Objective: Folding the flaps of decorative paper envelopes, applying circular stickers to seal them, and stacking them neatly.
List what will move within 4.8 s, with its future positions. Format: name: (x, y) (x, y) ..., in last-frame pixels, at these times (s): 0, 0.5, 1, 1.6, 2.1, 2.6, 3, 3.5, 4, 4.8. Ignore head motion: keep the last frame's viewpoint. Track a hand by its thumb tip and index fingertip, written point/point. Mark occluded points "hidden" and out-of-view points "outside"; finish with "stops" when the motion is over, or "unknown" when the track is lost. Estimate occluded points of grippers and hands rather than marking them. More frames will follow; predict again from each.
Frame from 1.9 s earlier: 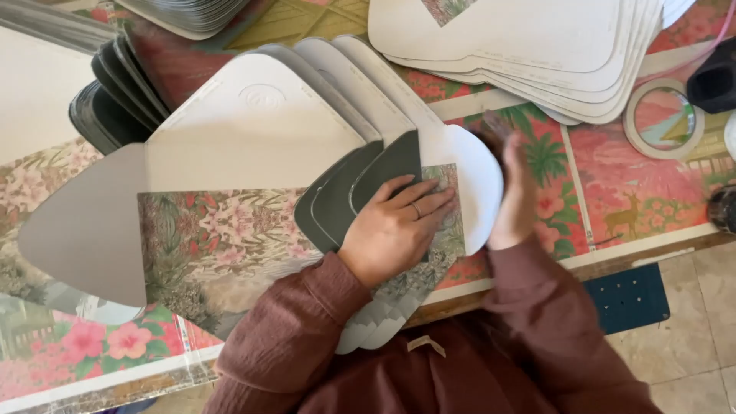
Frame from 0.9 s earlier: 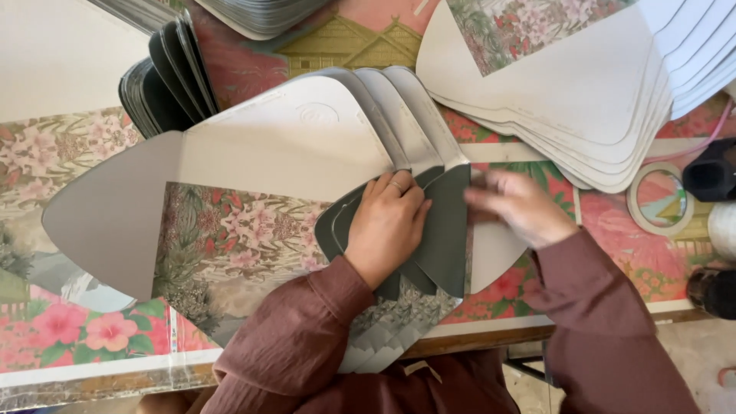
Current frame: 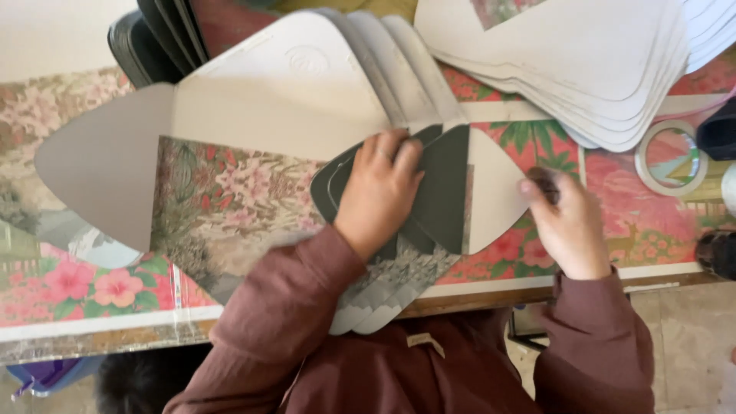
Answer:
left hand: (419, 175)/(416, 149) (449, 210)/(441, 206) (462, 218)/(472, 206) (443, 168)/(417, 160) (430, 160)/(416, 169) (426, 159)/(414, 167) (428, 162)/(413, 164) (464, 200)/(464, 210) (467, 208)/(478, 193) (426, 155)/(412, 164)
right hand: (524, 183)/(533, 172) (511, 181)/(529, 157) (569, 145)/(558, 154) (468, 147)/(462, 123) (462, 147)/(454, 146) (452, 223)/(451, 220) (457, 242)/(469, 251) (516, 176)/(534, 169) (549, 125)/(524, 120) (464, 135)/(454, 131)

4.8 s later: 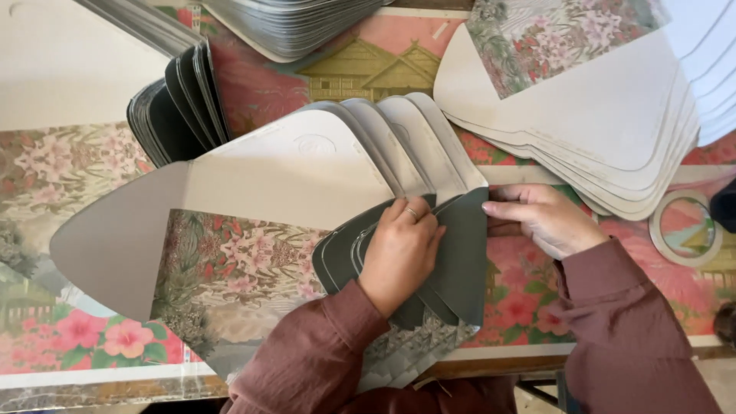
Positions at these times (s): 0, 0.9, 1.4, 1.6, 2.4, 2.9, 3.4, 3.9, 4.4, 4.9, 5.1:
stack of floral envelope blanks: (305, 236) (300, 238) (310, 265) (325, 267) (398, 243) (409, 229) (420, 254) (448, 226) (462, 231) (425, 245) (428, 259)
stack of floral envelope blanks: (69, 132) (69, 132) (69, 132) (69, 132) (78, 141) (150, 149) hidden hidden hidden hidden hidden
left hand: (442, 228)/(428, 235) (441, 227)/(432, 234) (335, 254)/(322, 248) (337, 282)/(374, 259) (220, 123)/(136, 71) (219, 161)/(162, 130) (380, 258)/(380, 211) (279, 206)/(223, 137) (317, 257)/(286, 200) (362, 387)/(345, 355) (537, 379)/(527, 346)
right hand: (482, 206)/(471, 199) (470, 292)/(468, 289) (517, 325)/(502, 305) (493, 334)/(508, 279) (498, 281)/(515, 247) (529, 272)/(526, 236) (525, 250)/(524, 226) outside (565, 230)/(572, 202) (523, 204)/(542, 217) (534, 212)/(554, 219)

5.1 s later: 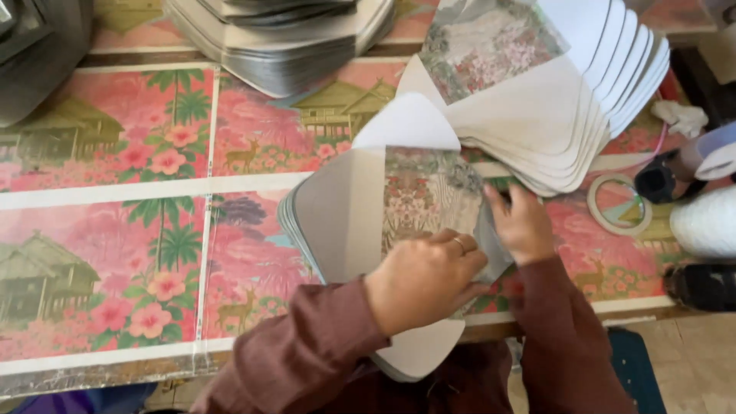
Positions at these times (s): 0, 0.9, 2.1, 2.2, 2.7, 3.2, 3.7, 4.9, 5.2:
stack of floral envelope blanks: (403, 224) (406, 224) (396, 211) (404, 214) (403, 219) (389, 224) (379, 204) (406, 212) (401, 225)
left hand: (484, 285)/(473, 260) (434, 243)/(440, 214) (421, 230)/(418, 225) (416, 226)/(415, 225) (462, 270)/(460, 273) (467, 290)/(465, 281) (411, 237)/(419, 229) (442, 228)/(424, 178) (470, 249)/(428, 212)
right hand: (486, 186)/(506, 196) (540, 207)/(544, 202) (511, 178)/(461, 217) (516, 253)/(463, 280) (491, 219)/(511, 210) (501, 218)/(510, 211) (537, 193)/(521, 185) (462, 251)/(462, 235) (462, 257)/(463, 240)

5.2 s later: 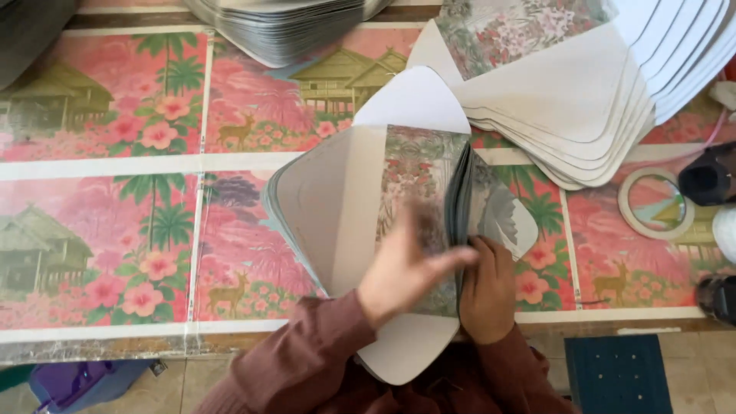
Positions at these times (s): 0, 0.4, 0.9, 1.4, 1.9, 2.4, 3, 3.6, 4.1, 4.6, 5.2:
stack of floral envelope blanks: (403, 224) (416, 241) (395, 233) (381, 217) (361, 197) (381, 202) (368, 206) (305, 213) (296, 214) (336, 201) (339, 247)
bundle of floral envelopes with dark flaps: hidden (335, 188) outside (111, 147) stops
left hand: (479, 256)/(435, 207) (306, 227)/(311, 237) (51, 81)/outside (443, 259)/(457, 231) (383, 184)/(388, 147) (399, 224)/(412, 204) (451, 253)/(457, 259) (396, 230)/(403, 226) (389, 221)/(389, 214) (394, 211)/(384, 174) (441, 239)/(435, 207)
right hand: (470, 257)/(473, 238) (550, 232)/(552, 216) (497, 231)/(531, 205) (490, 231)/(521, 213) (435, 181)/(449, 148) (464, 109)/(439, 121) (489, 222)/(513, 200) (535, 201)/(516, 194) (422, 132)/(413, 127) (479, 211)/(444, 223) (497, 258)/(490, 239)

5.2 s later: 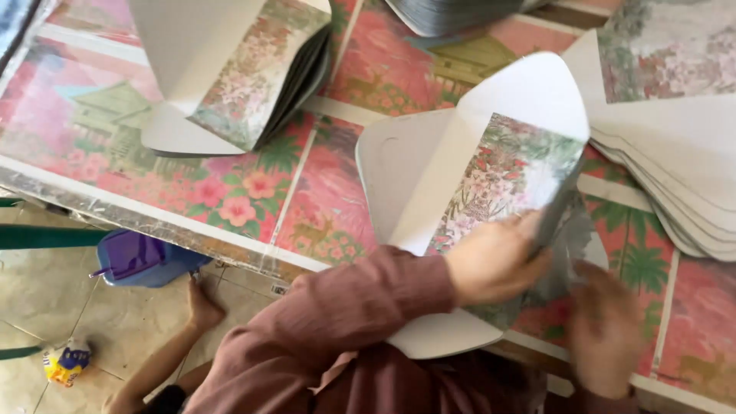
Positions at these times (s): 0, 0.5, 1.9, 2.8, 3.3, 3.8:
stack of floral envelope blanks: (489, 224) (484, 217) (496, 227) (506, 202) (511, 197) (486, 217)
bundle of floral envelopes with dark flaps: hidden (102, 82) (225, 84) stops
left hand: (547, 253)/(546, 220) (151, 107)/(111, 92) (512, 240)/(518, 211) (498, 175)/(515, 141) (502, 217)/(525, 205) (516, 245)/(550, 246)
right hand: (583, 292)/(581, 270) (596, 264)/(616, 249) (584, 241)/(619, 220) (530, 179)/(539, 152) (625, 140)/(572, 179) (626, 255)/(640, 255)

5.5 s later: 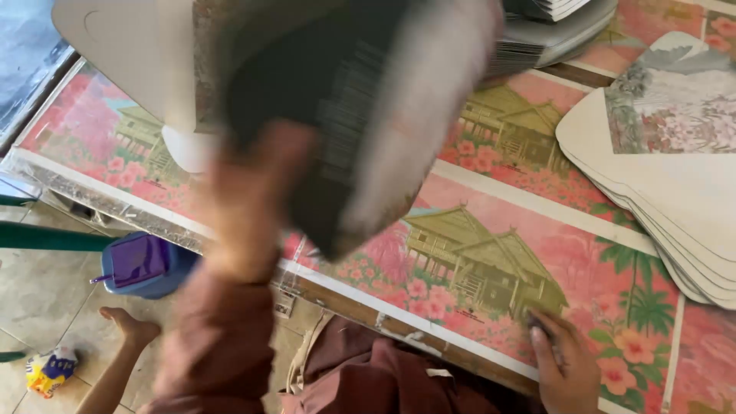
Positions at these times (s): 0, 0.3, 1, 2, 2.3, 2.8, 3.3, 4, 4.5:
stack of floral envelope blanks: (322, 103) (268, 84) (147, 40) (273, 90) (279, 93) (265, 96) stops
fanned stack of floral envelope blanks: (673, 167) (673, 167) (673, 167) (726, 164) (703, 152) outside (692, 185) (631, 190) (574, 191)
right hand: (538, 333)/(534, 312) (530, 325)/(523, 312) (530, 323)/(523, 309) outside outside outside outside outside (639, 258)/(636, 256)

